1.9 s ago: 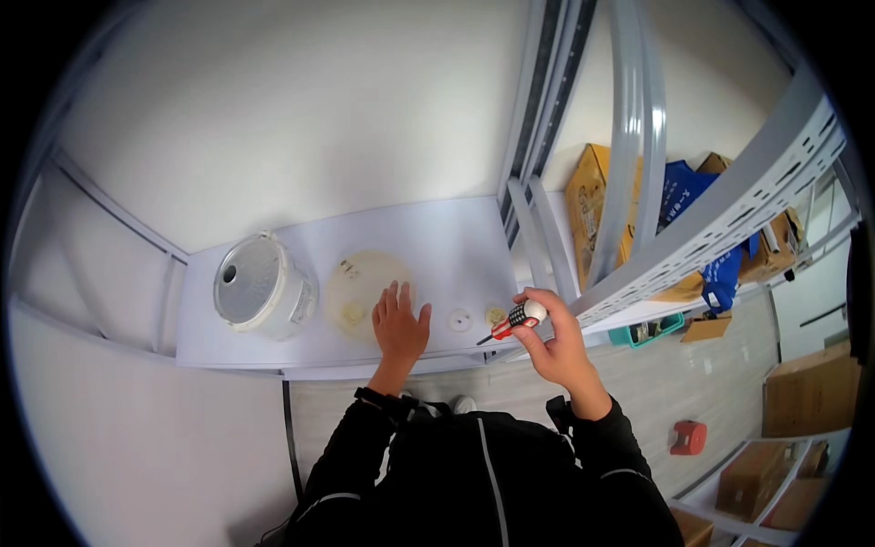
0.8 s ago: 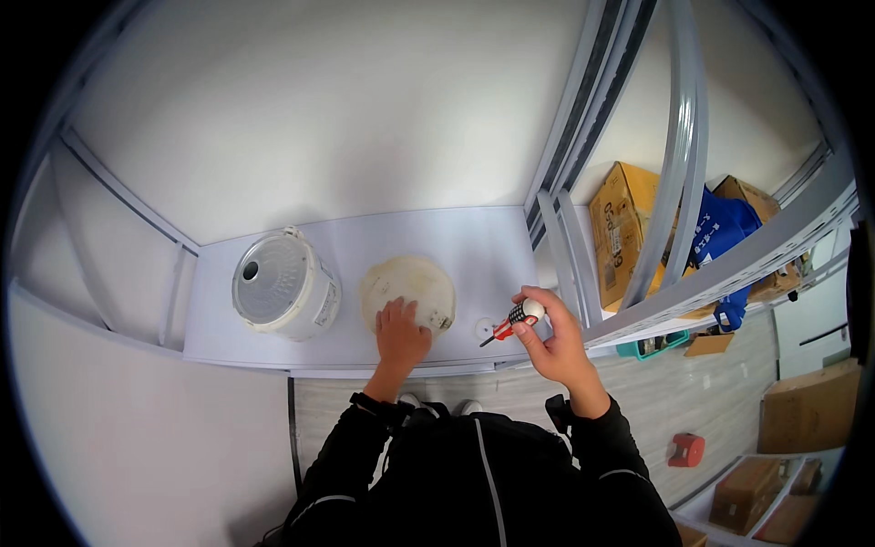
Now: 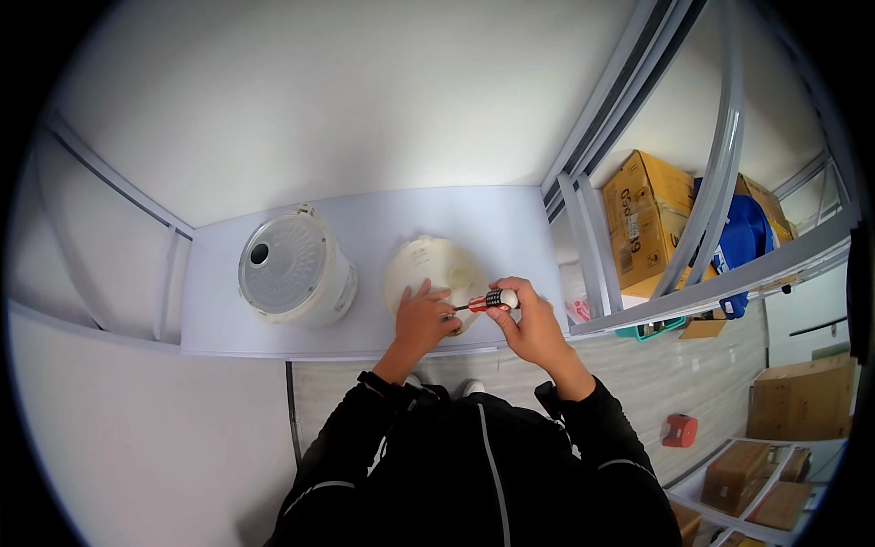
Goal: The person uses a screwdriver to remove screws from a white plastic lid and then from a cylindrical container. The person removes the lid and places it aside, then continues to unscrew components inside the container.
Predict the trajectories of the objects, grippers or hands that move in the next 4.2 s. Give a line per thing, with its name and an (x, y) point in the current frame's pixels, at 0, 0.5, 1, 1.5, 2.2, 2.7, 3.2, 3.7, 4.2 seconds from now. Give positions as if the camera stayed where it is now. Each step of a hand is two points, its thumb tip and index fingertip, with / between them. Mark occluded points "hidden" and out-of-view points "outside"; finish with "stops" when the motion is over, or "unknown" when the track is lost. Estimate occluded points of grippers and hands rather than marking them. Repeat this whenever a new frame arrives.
red, black and white screwdriver: (489, 301) (482, 300) (477, 299) (477, 298) (468, 311) (475, 310) (484, 313) (491, 313) (493, 312)
right hand: (489, 311)/(500, 284) (480, 308)/(491, 284) (476, 308)/(485, 282) (480, 306)/(482, 283) (466, 318)/(462, 299) (476, 311)/(478, 283) (486, 321)/(489, 302) (495, 316)/(501, 297) (504, 316)/(496, 291)

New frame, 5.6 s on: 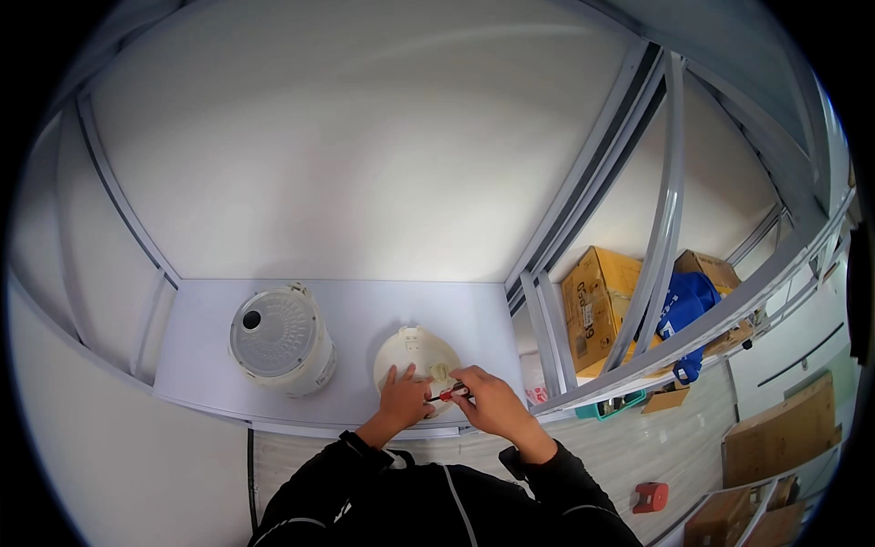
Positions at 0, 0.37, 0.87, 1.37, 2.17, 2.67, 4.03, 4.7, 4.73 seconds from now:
red, black and white screwdriver: (457, 391) (456, 389) (453, 384) (449, 381) (520, 372) (534, 385) (457, 394) stops
left hand: (431, 410)/(426, 400) (429, 410)/(427, 402) (430, 403)/(426, 393) (430, 401)/(425, 393) (460, 395)/(460, 392) (470, 395)/(469, 391) (439, 424)/(424, 399) stops
right hand: (457, 400)/(455, 374) (453, 397)/(454, 372) (451, 391)/(455, 365) (450, 391)/(450, 363) (519, 383)/(533, 356) (533, 397)/(546, 371) (457, 405)/(462, 381) stops

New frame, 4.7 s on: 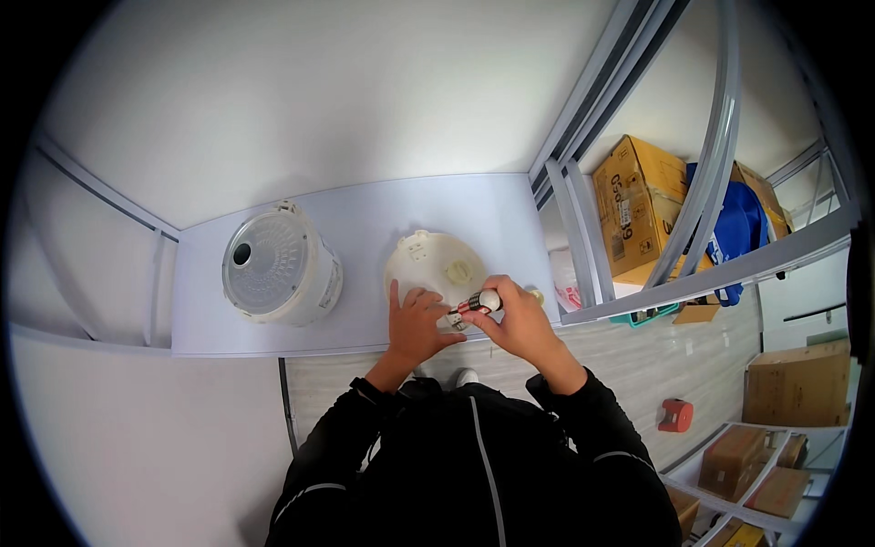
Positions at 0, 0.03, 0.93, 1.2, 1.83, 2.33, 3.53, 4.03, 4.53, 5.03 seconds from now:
left hand: (461, 338)/(449, 311) (461, 338)/(449, 312) (459, 338)/(449, 313) (459, 338)/(449, 313) (460, 340)/(450, 314) (460, 339)/(450, 313) (459, 339)/(449, 313) (453, 322)/(451, 312) (451, 317)/(450, 313) (454, 312)/(452, 309)
right hand: (473, 314)/(482, 288) (472, 314)/(481, 287) (474, 313)/(477, 283) (478, 317)/(479, 290) (471, 317)/(472, 283) (468, 323)/(462, 281) (475, 313)/(476, 275) (481, 308)/(487, 269) (478, 316)/(478, 273) (483, 311)/(487, 271)

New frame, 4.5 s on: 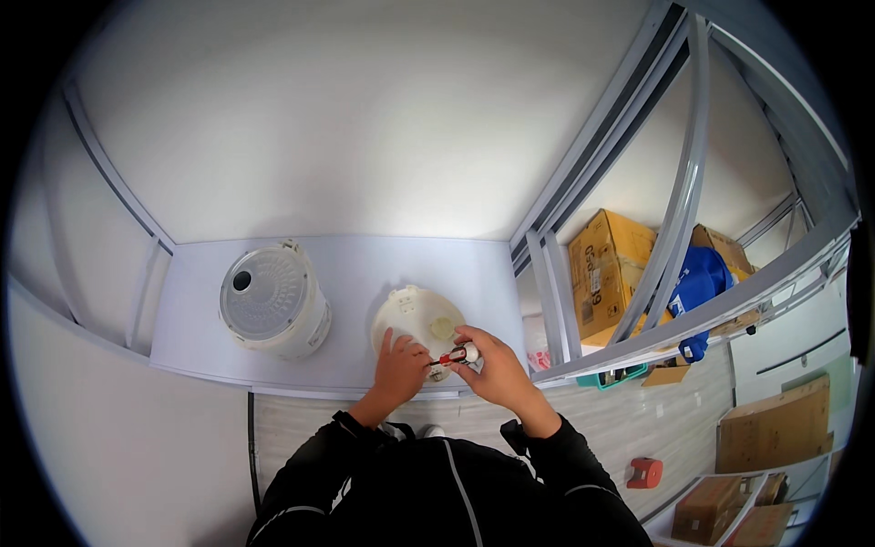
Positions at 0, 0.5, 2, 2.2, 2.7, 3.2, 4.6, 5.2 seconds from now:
red, black and white screwdriver: (457, 356) (462, 350) (539, 359) (542, 359) (540, 355) (522, 355) (450, 353) (445, 354)
left hand: (428, 369)/(427, 365) (431, 365)/(429, 361) (468, 362)/(468, 356) (467, 360)/(466, 355) (455, 374)/(461, 335) (412, 379)/(426, 351) (397, 351)/(394, 330) (403, 356)/(401, 330)
right hand: (455, 367)/(458, 328) (460, 363)/(467, 326) (532, 371)/(549, 345) (535, 371)/(551, 344) (533, 363)/(555, 327) (520, 351)/(525, 324) (419, 362)/(423, 327) (413, 364)/(415, 338)

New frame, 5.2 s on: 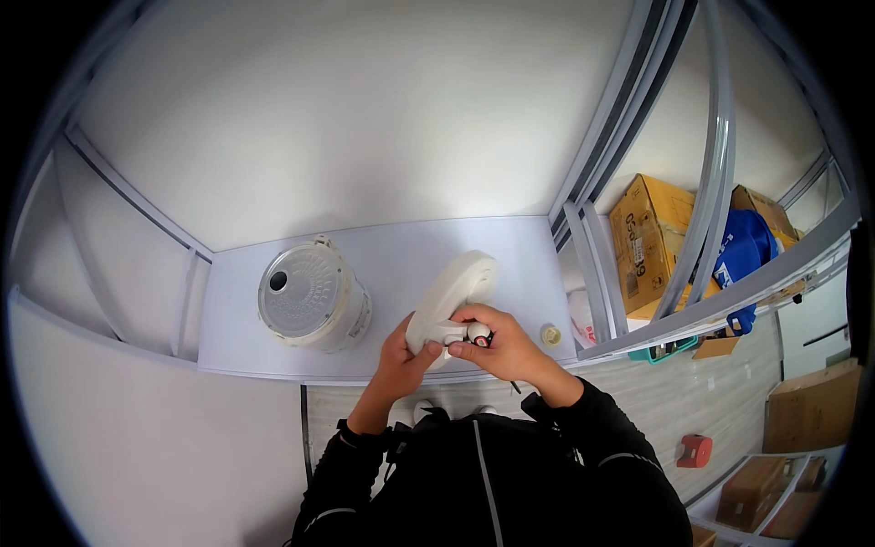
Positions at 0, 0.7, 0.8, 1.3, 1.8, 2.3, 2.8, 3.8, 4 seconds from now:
red, black and white screwdriver: (483, 338) (504, 342) (506, 340) (503, 346) (499, 341) (490, 341) (481, 351) (509, 328) (517, 322)
round white plastic lid: (450, 306) (470, 309) (474, 312) (469, 307) (435, 293) (418, 318) (427, 328) (448, 319) (449, 316)
white plastic lid handle: (454, 328) (478, 336) (482, 336) (481, 342) (478, 327) (500, 323) (494, 326) (499, 312) (496, 316)
left hand: (440, 342)/(437, 316) (451, 358)/(452, 326) (450, 360)/(454, 330) (448, 358)/(451, 339) (428, 346)/(429, 329) (418, 354)/(436, 344) (431, 373)/(445, 365) (450, 367)/(463, 360) (455, 364)/(468, 356)
right hand: (450, 350)/(452, 323) (471, 339)/(475, 340) (473, 337)/(479, 343) (467, 351)/(473, 338) (466, 352)/(473, 333) (475, 349)/(486, 341) (472, 357)/(478, 348) (497, 330)/(499, 325) (501, 320)/(506, 314)

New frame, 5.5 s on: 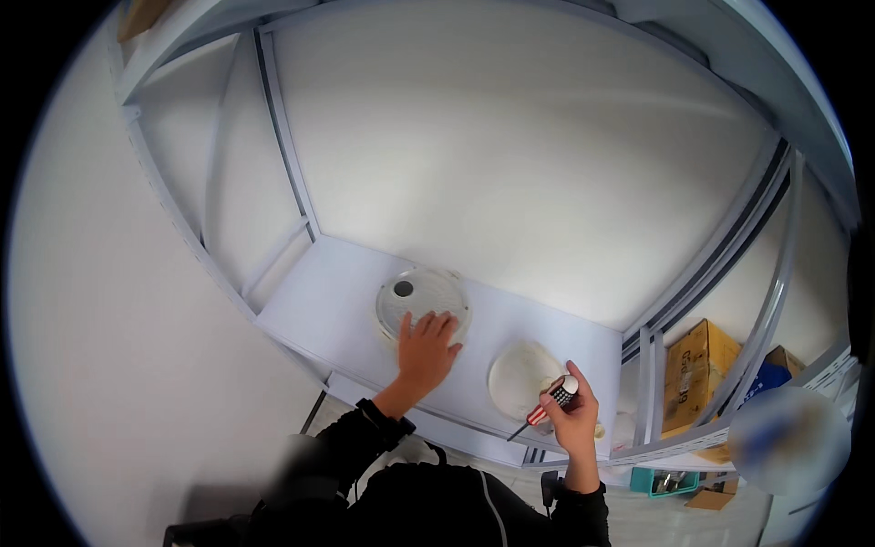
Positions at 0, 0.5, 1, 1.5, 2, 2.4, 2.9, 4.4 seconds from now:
red, black and white screwdriver: (554, 399) (482, 360) (454, 362) (462, 348) (453, 343) (441, 319) (435, 326) (448, 322)
white cylindrical cooker with metal top: (422, 312) (414, 324) (421, 325) (439, 333) (437, 330) stops
left hand: (457, 346)/(454, 321) (378, 360)/(389, 343) (408, 365)/(406, 356) (432, 369)/(430, 363) stops
right hand: (542, 398)/(566, 363) (473, 364)/(509, 330) (439, 371)/(475, 338) (447, 357)/(476, 322) (434, 356)/(454, 314) (427, 345)/(441, 292) (424, 343)/(428, 307) (446, 336)/(450, 296)

